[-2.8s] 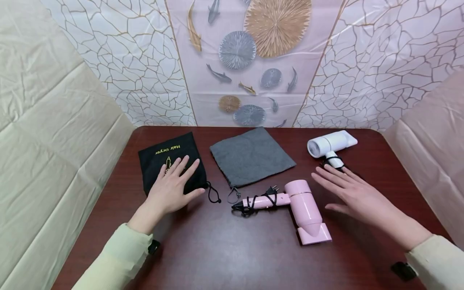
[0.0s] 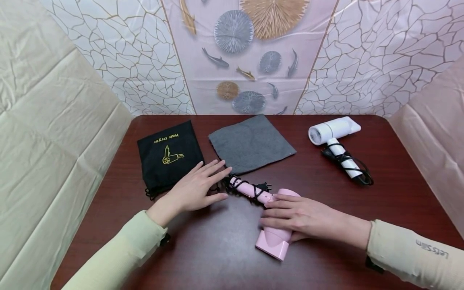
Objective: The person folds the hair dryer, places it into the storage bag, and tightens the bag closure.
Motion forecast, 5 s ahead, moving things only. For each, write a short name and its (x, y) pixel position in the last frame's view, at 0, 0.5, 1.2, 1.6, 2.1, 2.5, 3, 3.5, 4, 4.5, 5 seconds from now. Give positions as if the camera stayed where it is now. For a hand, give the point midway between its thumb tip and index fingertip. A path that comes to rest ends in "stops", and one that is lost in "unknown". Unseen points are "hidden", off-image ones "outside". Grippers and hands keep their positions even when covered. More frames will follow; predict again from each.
pink hair dryer: (276, 214) (269, 218) (263, 219) (261, 213) (260, 207) (261, 208) (261, 211) stops
right hand: (275, 230) (269, 238) (261, 238) (261, 230) (261, 223) (261, 224) (261, 227) (261, 228) (257, 230) stops

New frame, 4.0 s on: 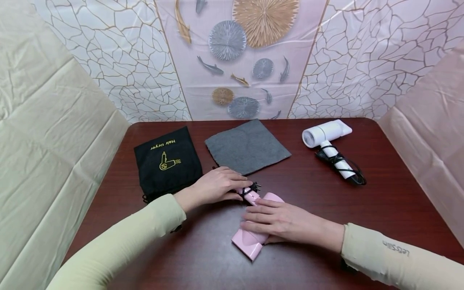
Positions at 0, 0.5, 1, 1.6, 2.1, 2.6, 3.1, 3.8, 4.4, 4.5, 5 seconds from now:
pink hair dryer: (257, 214) (256, 214) (257, 215) (252, 209) (259, 204) (260, 206) (255, 203) (253, 198) (257, 189) (259, 190) (261, 194)
left hand: (251, 190) (252, 190) (252, 190) (254, 184) (252, 182) (253, 185) (249, 182) (247, 178) (243, 166) (240, 167) (226, 170)
right hand: (255, 232) (253, 232) (254, 233) (252, 223) (256, 217) (259, 219) (254, 214) (250, 208) (256, 200) stops

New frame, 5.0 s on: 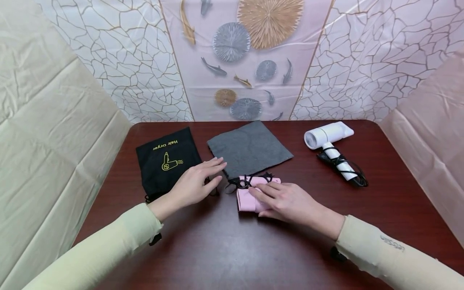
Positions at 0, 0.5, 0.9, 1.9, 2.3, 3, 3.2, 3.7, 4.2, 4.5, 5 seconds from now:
pink hair dryer: (264, 195) (262, 199) (263, 200) (263, 200) (261, 200) (259, 196) (259, 193) (247, 187) (229, 192) (227, 185) (215, 188)
black drawstring bag with yellow print: (170, 162) (170, 162) (170, 162) (170, 162) (170, 162) (170, 161) (170, 162) (176, 164) (184, 165) (181, 168) (179, 173)
left hand: (229, 170) (217, 176) (206, 176) (186, 184) (185, 185) (183, 180) (185, 173) (193, 161) (202, 159) (203, 165) (207, 168)
right hand: (259, 202) (253, 203) (270, 206) (277, 210) (277, 209) (275, 203) (274, 200) (264, 196) (246, 200) (242, 195) (231, 196)

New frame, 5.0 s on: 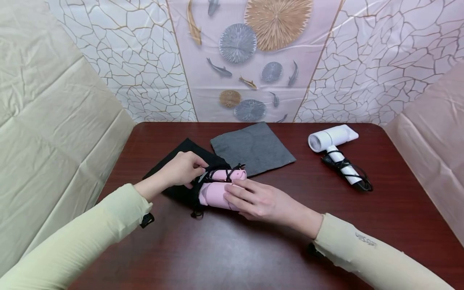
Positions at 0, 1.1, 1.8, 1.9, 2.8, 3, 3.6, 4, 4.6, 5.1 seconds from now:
pink hair dryer: (220, 190) (215, 188) (213, 187) (213, 187) (213, 190) (214, 190) (211, 186) (211, 185) (213, 189) (213, 189)
right hand: (235, 198) (222, 199) (220, 198) (220, 199) (223, 203) (223, 204) (218, 195) (216, 193) (231, 174) (224, 172)

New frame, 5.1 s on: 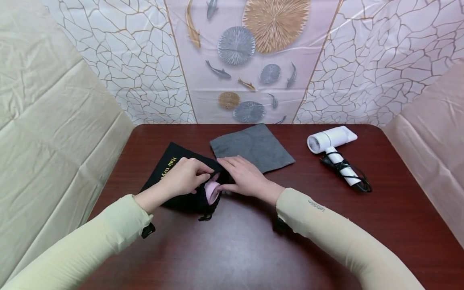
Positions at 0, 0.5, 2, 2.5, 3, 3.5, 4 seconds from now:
pink hair dryer: (211, 190) (211, 190) (209, 193) (193, 188) stops
black drawstring bag with yellow print: (181, 178) (183, 179) (191, 170) (196, 163) stops
left hand: (217, 174) (215, 178) (197, 205) (178, 188) (177, 193) stops
right hand: (223, 173) (229, 170) (236, 168) (233, 179) (228, 186) (224, 184) (223, 192)

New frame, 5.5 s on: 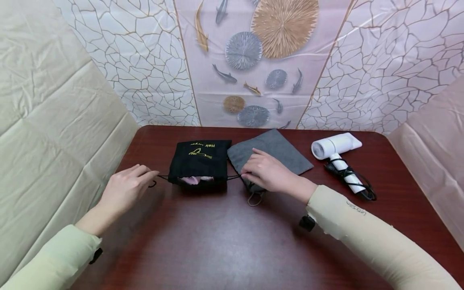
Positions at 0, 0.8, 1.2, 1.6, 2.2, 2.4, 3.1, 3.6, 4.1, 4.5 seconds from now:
left hand: (159, 174) (141, 173) (144, 168) (153, 155) (160, 152) (167, 159) (180, 163) (203, 158) (222, 156) (234, 163)
right hand: (247, 176) (275, 176) (272, 174) (253, 179) (228, 189) (220, 195) (226, 190) (261, 175) (298, 164) (325, 163)

